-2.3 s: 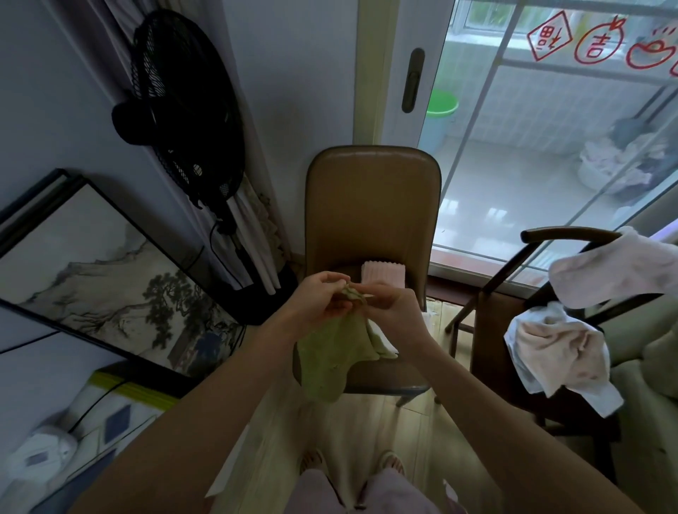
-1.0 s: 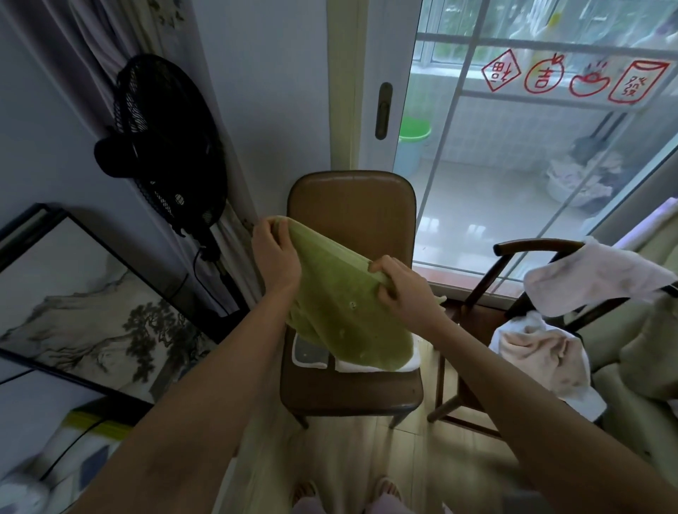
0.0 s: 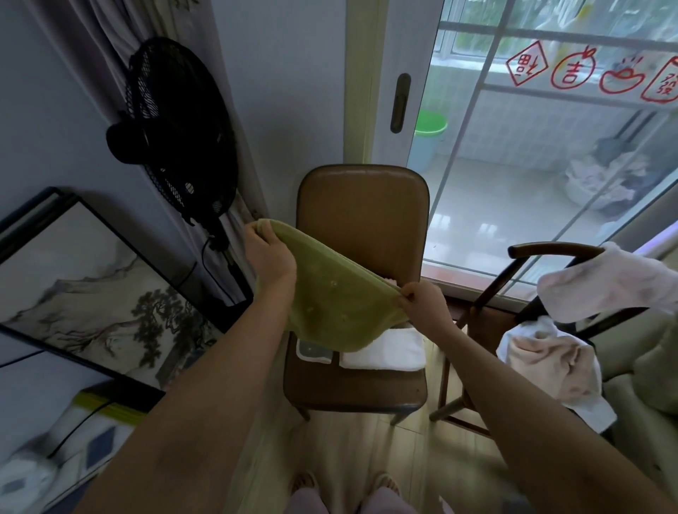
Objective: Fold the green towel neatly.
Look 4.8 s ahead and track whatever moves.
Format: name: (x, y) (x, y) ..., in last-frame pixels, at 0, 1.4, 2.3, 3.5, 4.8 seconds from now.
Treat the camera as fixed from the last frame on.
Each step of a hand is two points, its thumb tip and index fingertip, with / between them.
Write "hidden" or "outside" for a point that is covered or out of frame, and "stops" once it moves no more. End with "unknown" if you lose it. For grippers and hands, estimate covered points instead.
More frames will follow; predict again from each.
green towel: (334, 297) (364, 359) (361, 345) stops
left hand: (258, 222)/(265, 228) (293, 338)/(292, 341) (334, 304)/(318, 299) (299, 391)/(300, 400) (392, 399)/(385, 364)
right hand: (401, 297)/(401, 306) (428, 329)/(430, 328) (377, 305)/(387, 293) (325, 375)/(327, 352) (418, 387)/(422, 377)

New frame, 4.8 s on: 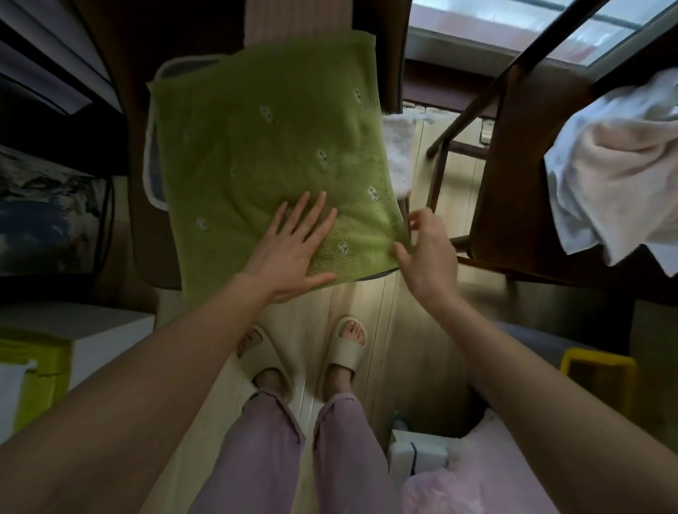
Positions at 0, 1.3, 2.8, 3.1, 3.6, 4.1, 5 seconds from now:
green towel: (278, 164) (262, 154) (250, 127) (244, 237) (258, 230) (244, 220) (245, 220)
left hand: (342, 271)/(331, 204) (199, 238)/(218, 235) (201, 78)/(192, 94) (195, 180)/(176, 210) (245, 182)/(239, 152) (343, 216)/(354, 186) (349, 217)/(352, 178)
right hand: (394, 240)/(403, 221) (337, 213)/(331, 208) (334, 86)/(325, 68) (318, 181)/(344, 194) (348, 170)/(358, 153) (333, 272)/(354, 256) (331, 279)/(346, 273)

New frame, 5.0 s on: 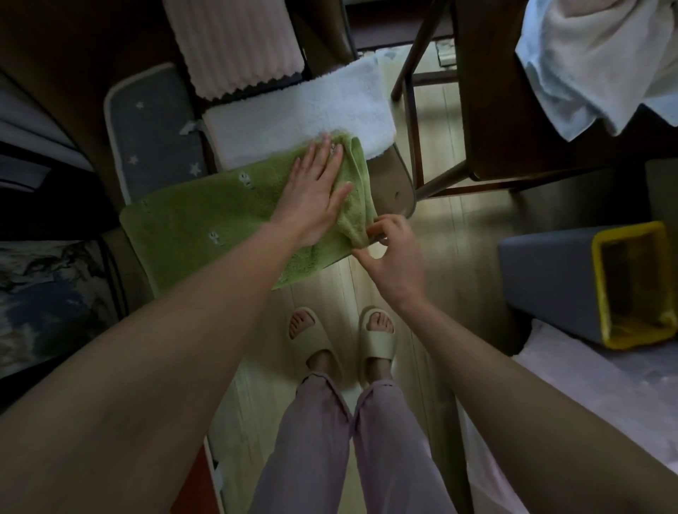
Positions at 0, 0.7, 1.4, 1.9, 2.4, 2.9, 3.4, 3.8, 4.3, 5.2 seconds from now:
green towel: (249, 220) (260, 224) (259, 212) (269, 235) (264, 228) (251, 235) (245, 234) (246, 232) (245, 233) (261, 216)
left hand: (348, 182)/(336, 142) (352, 191)/(331, 143) (341, 133)/(335, 130) (286, 152)/(273, 157) (234, 160)/(231, 168) (137, 231)/(129, 237) (131, 249)/(149, 248) (112, 211)/(138, 224) (136, 249)/(149, 260) (148, 235)/(154, 233)
right hand: (351, 248)/(364, 237) (384, 220)/(385, 213) (370, 202)/(381, 228) (315, 182)/(314, 143) (290, 179)/(290, 137) (242, 231)/(232, 189) (244, 215)/(231, 175) (236, 221)/(229, 176) (238, 220)/(229, 177) (282, 273)/(245, 235)

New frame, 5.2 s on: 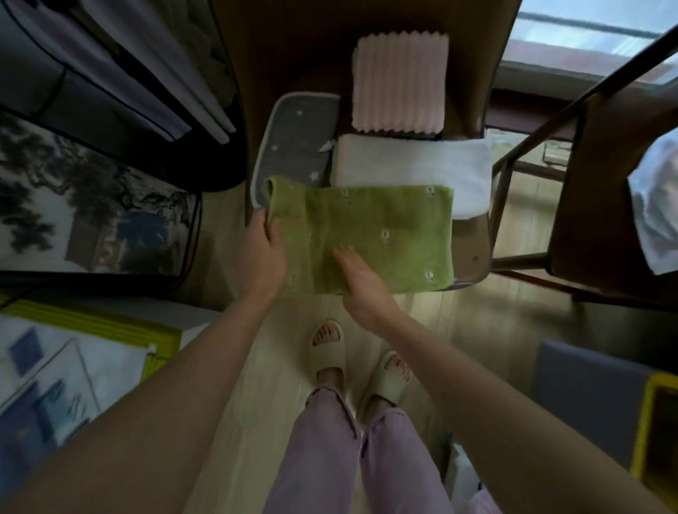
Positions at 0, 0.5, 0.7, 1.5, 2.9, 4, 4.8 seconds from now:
green towel: (358, 235) (319, 238) (312, 234) (314, 231) (400, 228) (394, 183) (383, 207)
left hand: (274, 218)/(275, 217) (240, 219)/(245, 218) (245, 219)/(250, 218) (261, 211)/(267, 213) (383, 199)/(369, 191) (359, 206)/(339, 171) (351, 243)/(369, 211)
right hand: (353, 286)/(336, 245) (320, 277)/(328, 221) (318, 283)/(321, 201) (319, 285)/(320, 202) (411, 198)/(441, 183) (376, 211)/(387, 176) (373, 208)/(385, 172)

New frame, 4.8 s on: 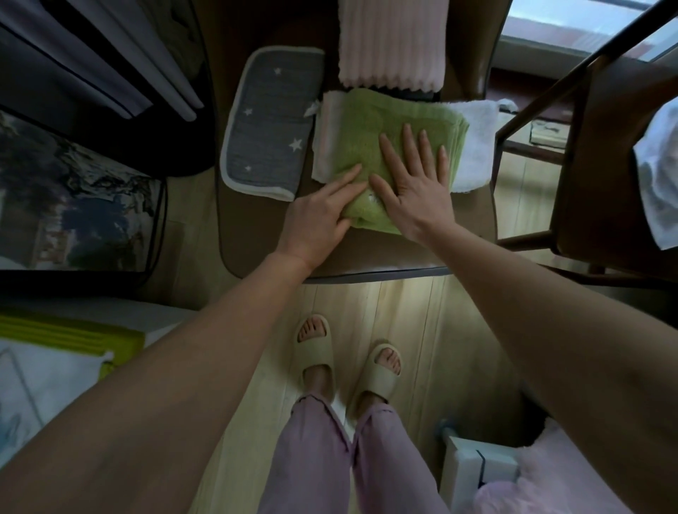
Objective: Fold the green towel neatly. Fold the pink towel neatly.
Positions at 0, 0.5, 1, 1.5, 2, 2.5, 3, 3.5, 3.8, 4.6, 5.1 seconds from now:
green towel: (397, 161) (393, 146) (401, 116) (395, 109) (97, 105) (64, 194) (132, 184) hidden hidden hidden hidden
left hand: (348, 218)/(368, 179) (334, 221)/(359, 179) (388, 181)/(391, 134) (370, 140)/(355, 133) (244, 205)/(220, 197) (240, 197)/(221, 186) (260, 226)/(244, 185) (272, 187)/(271, 179) (608, 112)/(577, 95) outside unknown
right hand: (372, 176)/(385, 135) (384, 175)/(396, 132) (401, 159)/(425, 122) (434, 157)/(453, 176) (311, 211)/(323, 210) (306, 210)/(318, 208) (280, 235)/(292, 193) (363, 203)/(370, 163) outside outside unknown

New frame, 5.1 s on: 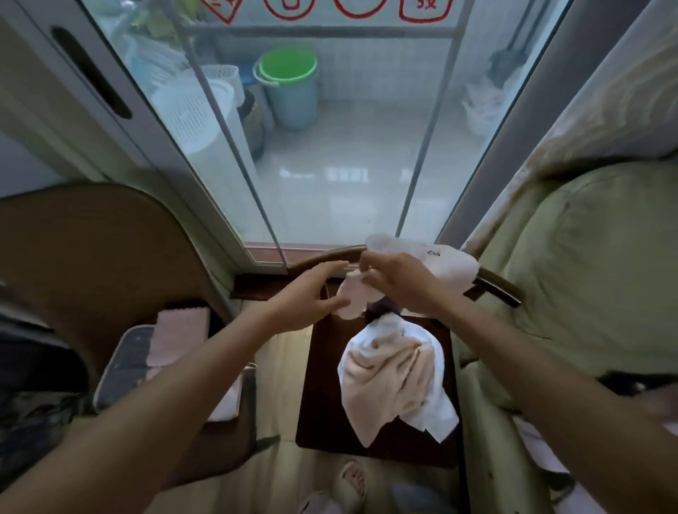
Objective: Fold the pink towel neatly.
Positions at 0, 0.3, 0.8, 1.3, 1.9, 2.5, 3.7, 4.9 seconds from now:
pale pink towel with small print: (408, 270) (326, 323) (311, 396) (279, 359) (268, 370) (265, 352) (263, 365) (275, 374)
left hand: (351, 300)/(354, 269) (287, 339)/(263, 344) (115, 415)/(56, 444) (87, 457)/(122, 438) (91, 476)/(121, 440) (97, 463)/(115, 446) (63, 486)/(75, 451) (53, 494)/(71, 482)
right hand: (365, 273)/(364, 271) (310, 326)/(323, 328) (205, 452)/(233, 492) (120, 456)/(144, 432) (90, 476)/(105, 462) (115, 468)/(141, 440) (103, 496)/(112, 493) (188, 511)/outside

